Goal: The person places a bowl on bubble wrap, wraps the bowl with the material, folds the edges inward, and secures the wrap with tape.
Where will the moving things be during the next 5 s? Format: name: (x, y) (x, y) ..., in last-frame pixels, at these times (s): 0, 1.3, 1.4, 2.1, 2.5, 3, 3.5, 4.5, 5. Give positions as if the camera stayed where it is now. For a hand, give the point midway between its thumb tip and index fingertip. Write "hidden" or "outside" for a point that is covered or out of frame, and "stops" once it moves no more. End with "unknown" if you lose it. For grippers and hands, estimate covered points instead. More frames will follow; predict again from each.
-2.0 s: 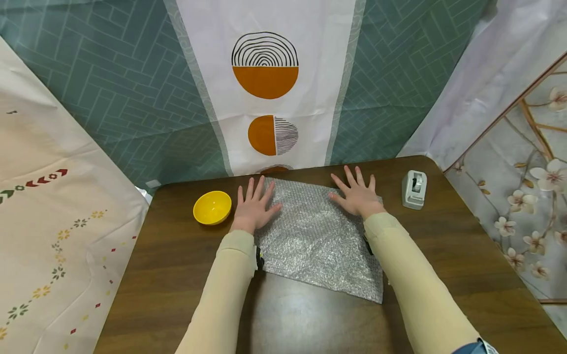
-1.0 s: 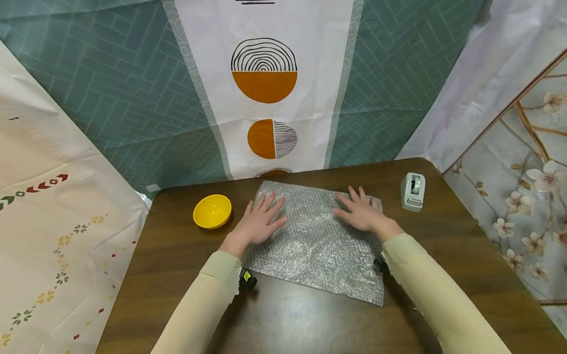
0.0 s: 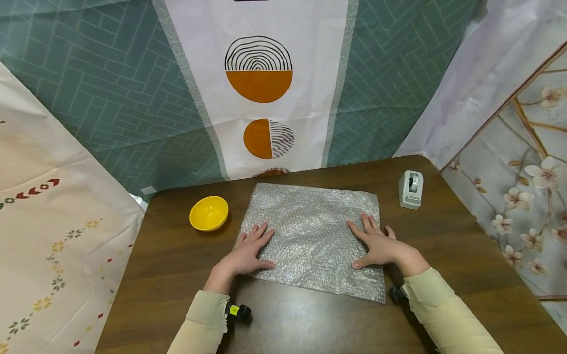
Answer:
bubble wrap sheet: (312, 239) (304, 229) (304, 229) (302, 230) stops
left hand: (273, 247) (267, 248) (265, 248) (259, 251) (257, 249) (253, 243) (227, 220) (191, 221) (196, 221)

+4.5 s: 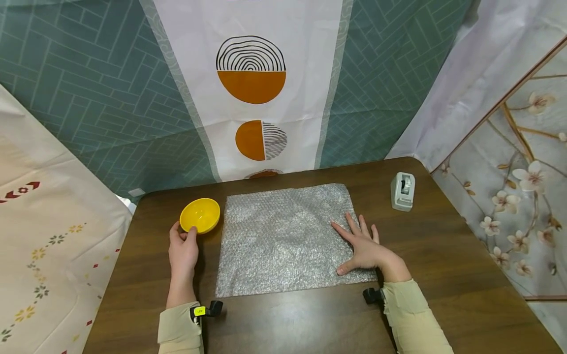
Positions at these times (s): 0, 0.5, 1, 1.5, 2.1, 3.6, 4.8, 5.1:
yellow bowl: (200, 216) (200, 216) (200, 216) (199, 217) (199, 215) (225, 210) (272, 217) (281, 220)
left hand: (179, 225) (185, 225) (185, 224) (183, 226) (183, 223) (210, 216) (254, 220) (263, 221)

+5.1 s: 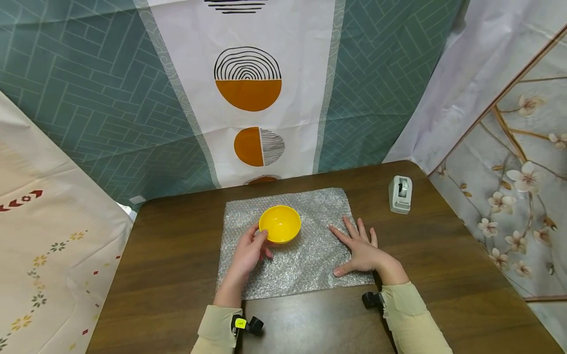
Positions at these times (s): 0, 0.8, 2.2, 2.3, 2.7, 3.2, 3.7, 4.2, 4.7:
yellow bowl: (280, 224) (291, 227) stops
left hand: (262, 226) (274, 228) (272, 228) (270, 227) (255, 220) (252, 220) (255, 227) (260, 235) (263, 244)

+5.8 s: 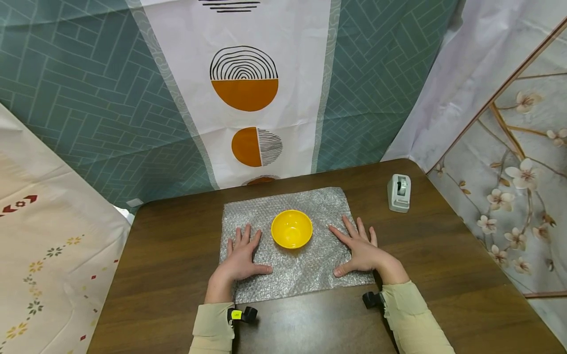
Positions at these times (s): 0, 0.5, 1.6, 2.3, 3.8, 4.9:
right hand: (330, 249) (330, 249) (333, 247) (348, 226) (353, 228) (353, 253)

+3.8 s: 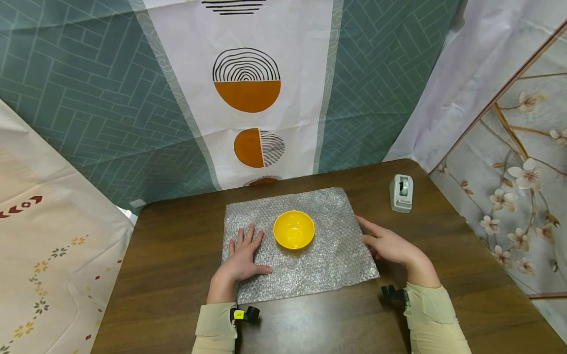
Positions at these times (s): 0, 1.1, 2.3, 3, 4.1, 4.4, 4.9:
right hand: (355, 228) (355, 253) (332, 237) (305, 224) (297, 225) (295, 229) (297, 231)

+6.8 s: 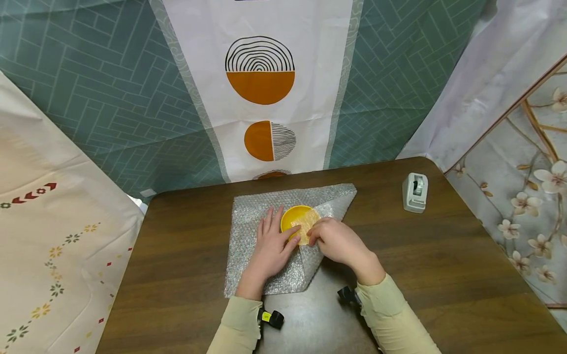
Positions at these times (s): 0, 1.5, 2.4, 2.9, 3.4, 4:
left hand: (297, 232) (303, 235) (301, 240) stops
right hand: (313, 242) (318, 210) (311, 213) (351, 192) (358, 197) (358, 196)

